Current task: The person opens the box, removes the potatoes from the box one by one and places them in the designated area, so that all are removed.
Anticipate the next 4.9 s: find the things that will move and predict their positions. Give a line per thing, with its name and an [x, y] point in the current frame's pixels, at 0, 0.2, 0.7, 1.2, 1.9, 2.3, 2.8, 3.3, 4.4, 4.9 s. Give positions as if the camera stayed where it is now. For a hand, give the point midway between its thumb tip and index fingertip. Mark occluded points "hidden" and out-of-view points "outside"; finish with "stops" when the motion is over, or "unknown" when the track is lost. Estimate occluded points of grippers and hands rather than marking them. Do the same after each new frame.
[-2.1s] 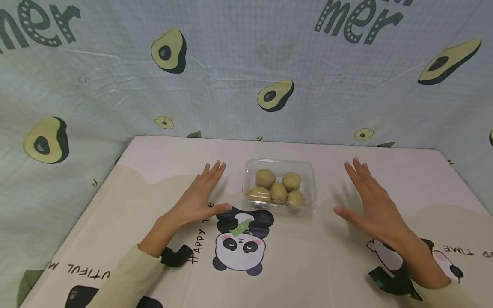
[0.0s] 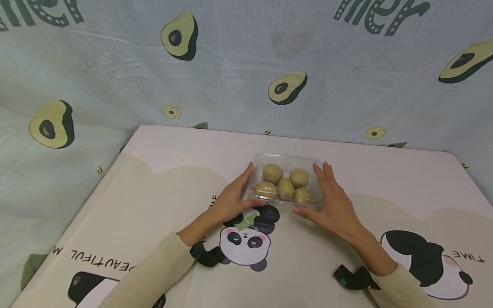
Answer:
right hand: [302, 188] [301, 187] [300, 185] [302, 182] [302, 181] [303, 182] [307, 181] [308, 181] [307, 180] [310, 177]

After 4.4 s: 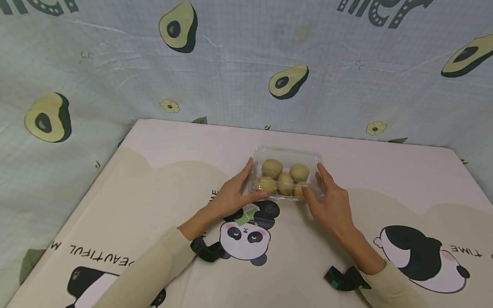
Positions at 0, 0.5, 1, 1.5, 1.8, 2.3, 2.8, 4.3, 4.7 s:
right hand: [308, 175] [311, 172] [311, 172] [319, 169] [323, 161] [326, 150] [325, 143] [316, 148] [316, 150]

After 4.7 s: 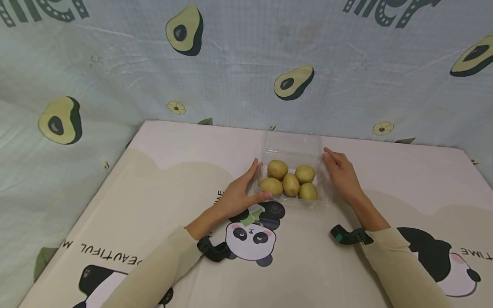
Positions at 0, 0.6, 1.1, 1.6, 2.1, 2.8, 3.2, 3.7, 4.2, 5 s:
right hand: [322, 150] [322, 152] [322, 152] [303, 157] [283, 167] [272, 179] [269, 183] [267, 186] stops

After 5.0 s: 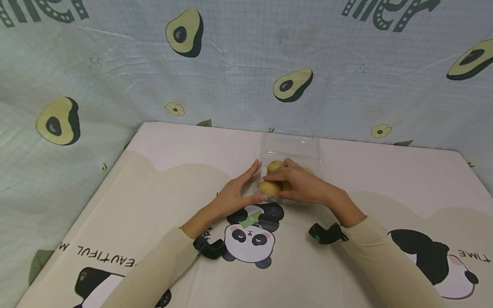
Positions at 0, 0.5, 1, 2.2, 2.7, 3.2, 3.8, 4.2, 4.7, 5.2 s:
small yellow potato: [270, 187] [272, 183] [278, 173] [319, 155] [336, 150] [346, 150] [347, 159] [342, 163] stops
right hand: [265, 190] [267, 184] [274, 175] [315, 155] [333, 151] [342, 149] [342, 157] [338, 160] stops

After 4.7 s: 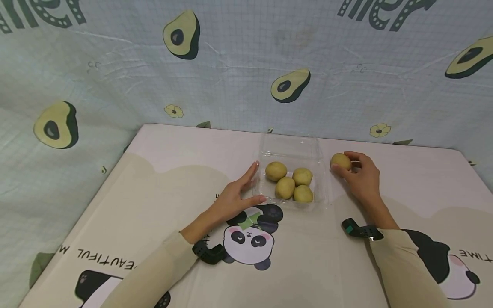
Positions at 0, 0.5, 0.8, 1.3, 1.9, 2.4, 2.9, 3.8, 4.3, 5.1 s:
right hand: [336, 160] [336, 159] [336, 158] [338, 157] [346, 148] [336, 141] [311, 145] [280, 161] [276, 165] [271, 169]

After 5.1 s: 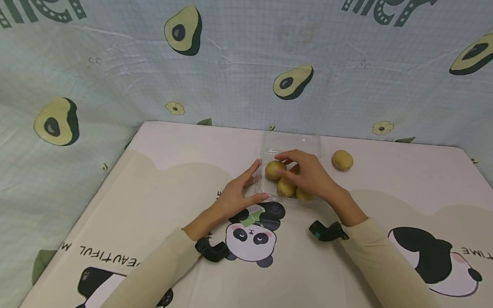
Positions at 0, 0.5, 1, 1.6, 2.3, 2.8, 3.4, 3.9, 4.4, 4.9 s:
small yellow potato: [276, 170] [274, 172] [274, 172] [273, 173] [273, 174] [275, 172] [290, 161] [313, 156] [336, 151] [351, 149]
right hand: [274, 166] [271, 169] [268, 172] [267, 171] [265, 173] [267, 170] [283, 161] [308, 155] [331, 150] [345, 148]

